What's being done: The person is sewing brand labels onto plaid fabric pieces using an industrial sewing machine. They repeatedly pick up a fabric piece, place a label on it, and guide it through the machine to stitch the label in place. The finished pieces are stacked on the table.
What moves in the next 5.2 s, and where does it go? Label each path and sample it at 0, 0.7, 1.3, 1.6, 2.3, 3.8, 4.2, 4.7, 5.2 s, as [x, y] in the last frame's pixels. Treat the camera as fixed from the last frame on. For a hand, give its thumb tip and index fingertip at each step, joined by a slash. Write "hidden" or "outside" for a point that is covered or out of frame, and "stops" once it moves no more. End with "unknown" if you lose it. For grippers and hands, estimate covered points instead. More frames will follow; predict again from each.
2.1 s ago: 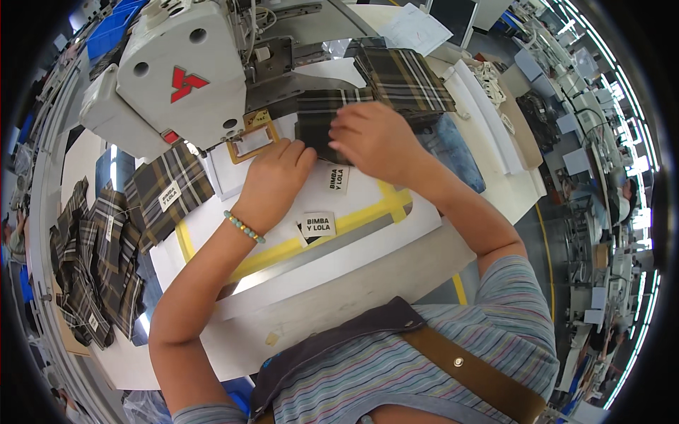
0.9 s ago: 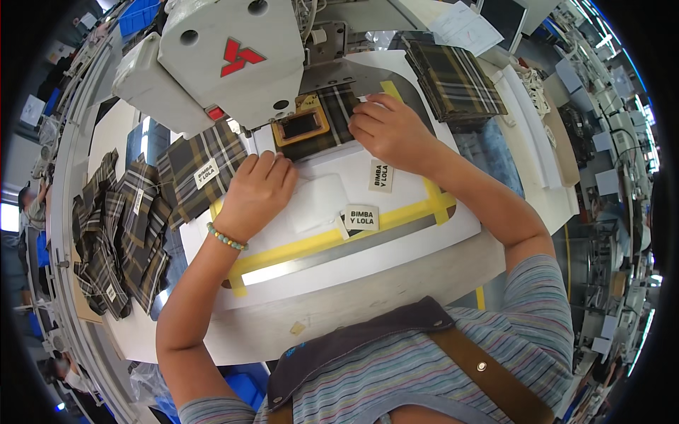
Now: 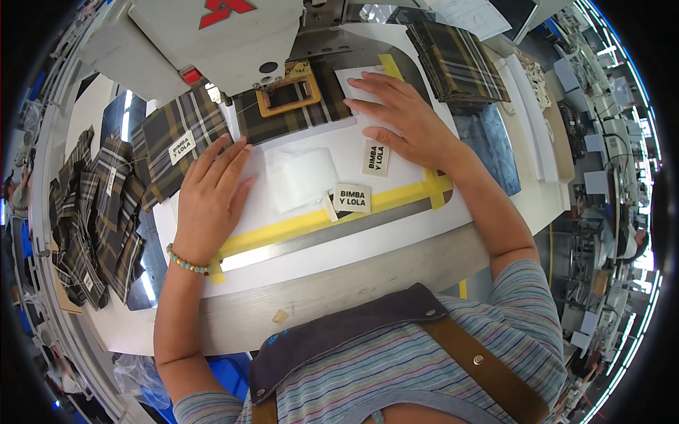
white BIMBA Y LOLA label: [376, 158] [376, 158] [376, 158] [376, 158] [374, 164] [289, 98] [290, 98] [288, 99] [281, 101]
left hand: [244, 179]/[246, 147] [249, 182]/[252, 148] [247, 181]/[252, 141] [244, 182]/[251, 145] [240, 179]/[248, 145] [278, 146]/[282, 115] [282, 146]/[284, 105] [279, 144]/[282, 108] [273, 139]/[271, 114]
right hand: [367, 135]/[347, 105] [363, 142]/[345, 116] [365, 140]/[345, 117] [366, 143]/[346, 118] [377, 151]/[374, 145] [300, 87]/[299, 82] [302, 87]/[300, 82] [318, 100]/[301, 90] [308, 114]/[283, 106]

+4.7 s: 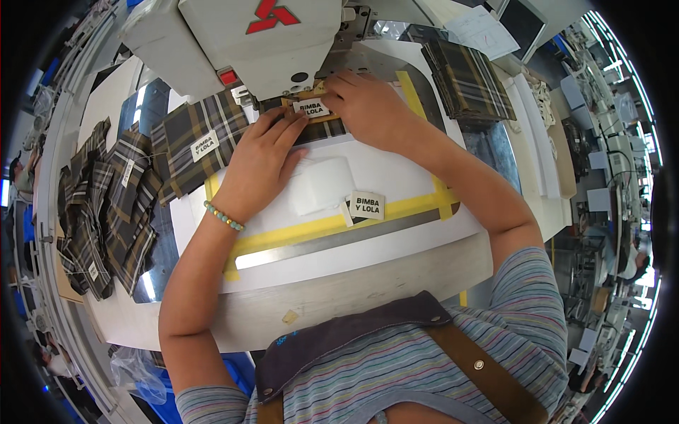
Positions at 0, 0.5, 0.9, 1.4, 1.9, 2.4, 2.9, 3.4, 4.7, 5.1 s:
plaid fabric piece: [314, 120] [314, 120] [314, 120] [314, 120] [314, 120] [314, 120] [314, 120] [314, 120] [314, 120] [295, 106]
white BIMBA Y LOLA label: [311, 108] [305, 110] [304, 110] [304, 109] [304, 110] [308, 96] [311, 97] [295, 111] [291, 104] [287, 103]
left hand: [300, 151]/[305, 116] [295, 145]/[294, 121] [277, 146]/[278, 120] [274, 148]/[276, 123] [275, 145]/[278, 120] [240, 159]/[247, 133] [267, 161]/[285, 135] [285, 146]/[296, 115] [284, 134]/[294, 108] [255, 134]/[259, 108]
right hand: [337, 111]/[322, 101] [328, 124]/[304, 115] [326, 121]/[305, 118] [325, 124]/[305, 119] [327, 119]/[304, 117] [330, 110]/[312, 104] [378, 89]/[371, 81] [382, 96]/[376, 91] [380, 101]/[375, 94] [363, 114]/[353, 98]

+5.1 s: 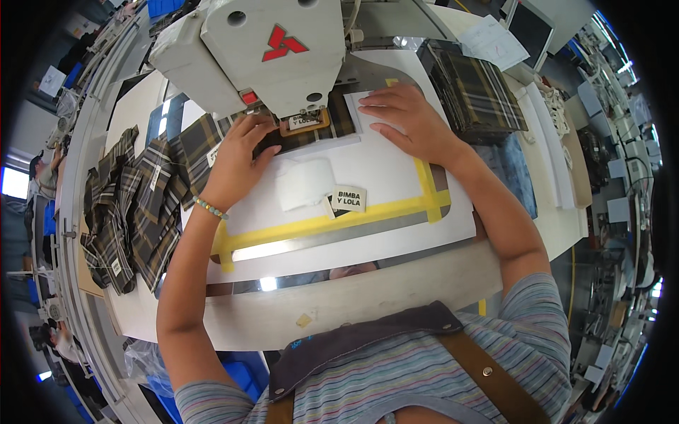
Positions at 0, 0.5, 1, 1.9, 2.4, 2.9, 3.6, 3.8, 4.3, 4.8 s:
plaid fabric piece: [306, 125] [299, 126] [320, 128] [229, 155] [208, 156] [207, 162] stops
white BIMBA Y LOLA label: [303, 120] [303, 120] [303, 120] [232, 162] [206, 166] stops
thin white backing sheet: hidden hidden hidden hidden [324, 192] [331, 186] [347, 192] [387, 119] [338, 138] [334, 137]
left hand: [275, 148]/[277, 124] [273, 153]/[267, 129] [293, 147]/[284, 141] [239, 167]/[228, 137] [211, 170]/[199, 141] [307, 155]/[314, 144] [305, 155]/[309, 147] [307, 157]/[310, 150] [322, 176]/[327, 159] [323, 181]/[329, 162]
right hand: [375, 130]/[365, 114] [360, 148]/[350, 128] [372, 139]/[370, 138] outside [359, 211]/[353, 194] [353, 195]/[357, 192] [360, 205]/[368, 199] [397, 124]/[398, 124] [369, 143]/[371, 144] [357, 147]/[358, 143]

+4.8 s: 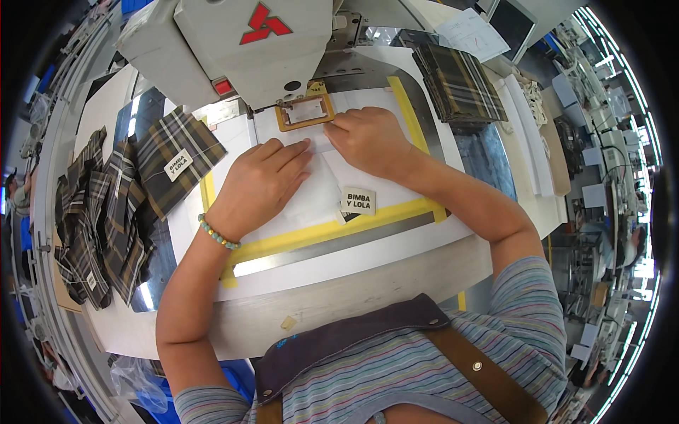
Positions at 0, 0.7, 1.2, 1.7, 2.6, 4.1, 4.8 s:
plaid fabric piece: hidden hidden hidden [458, 82] [456, 81] [388, 113] [307, 120]
thin white backing sheet: [312, 129] [305, 122] [304, 119] [303, 119] [305, 117] [305, 117] hidden
left hand: [301, 176]/[307, 155] [304, 185]/[299, 142] [315, 186]/[306, 135] [319, 180]/[305, 128] [337, 210]/[344, 162] [332, 150]/[342, 142] [251, 173]/[260, 148]
right hand: [335, 139]/[336, 135] [322, 165]/[318, 128] [325, 161]/[319, 126] [325, 159]/[319, 125] [465, 110]/[459, 95] [383, 159]/[387, 157] [362, 148]/[359, 130]

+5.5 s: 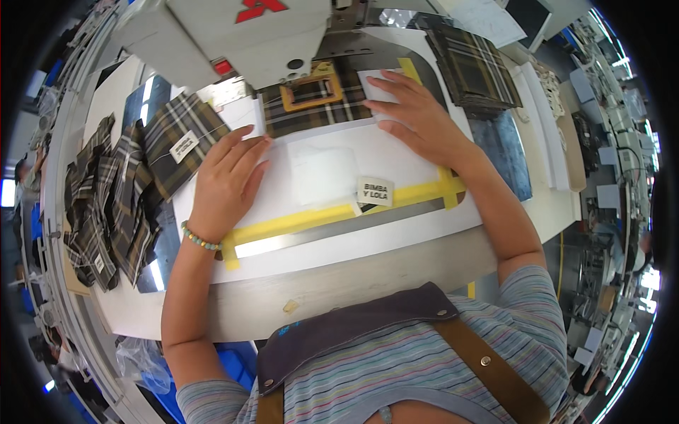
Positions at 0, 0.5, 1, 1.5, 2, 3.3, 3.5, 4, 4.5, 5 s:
white BIMBA Y LOLA label: [375, 191] [375, 191] [375, 191] [379, 191] [390, 199] [328, 97] [315, 98] [313, 96] [312, 96] [306, 98]
left hand: [260, 164]/[269, 142] [264, 169]/[276, 140] [260, 166]/[273, 138] [262, 163]/[271, 138] [328, 172]/[342, 152] [304, 143]/[307, 124] [295, 135]/[300, 115] [300, 138]/[305, 105] [302, 137]/[301, 105] [281, 137]/[278, 110]
right hand: [382, 126]/[368, 103] [383, 133]/[366, 112] [382, 134]/[365, 115] [381, 189]/[387, 179] [384, 183]/[386, 176] [335, 87]/[334, 86] [320, 87]/[322, 87] [323, 86]/[324, 82] [346, 104]/[329, 99] [334, 110]/[307, 105]

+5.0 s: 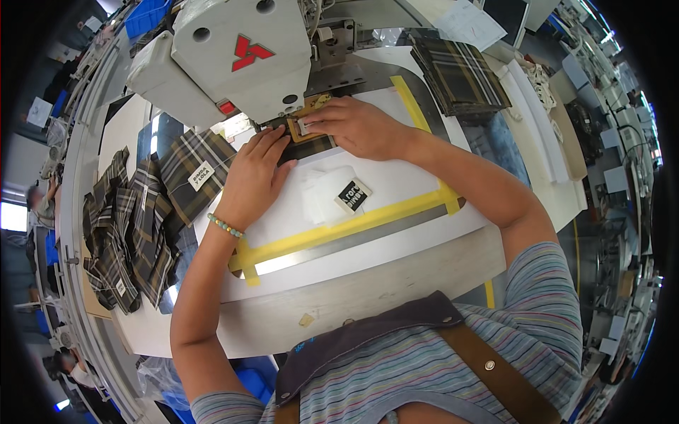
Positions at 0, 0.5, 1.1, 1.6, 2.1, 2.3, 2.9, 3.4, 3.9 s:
white BIMBA Y LOLA label: [307, 125] [306, 125] [306, 119] [305, 116] [305, 116] [296, 126] [298, 125] [294, 129] [291, 123]
left hand: [288, 163]/[283, 138] [287, 163]/[284, 139] [283, 161]/[281, 136] [238, 182]/[239, 160] [286, 165]/[296, 139] [290, 159]/[295, 132] [287, 158]/[298, 131] [286, 161]/[298, 133] [283, 146]/[294, 123]
right hand: [334, 134]/[309, 131] [335, 133]/[310, 133] [326, 129]/[308, 125] [356, 94]/[340, 88] [374, 91]/[367, 86] [380, 93]/[370, 87] stops

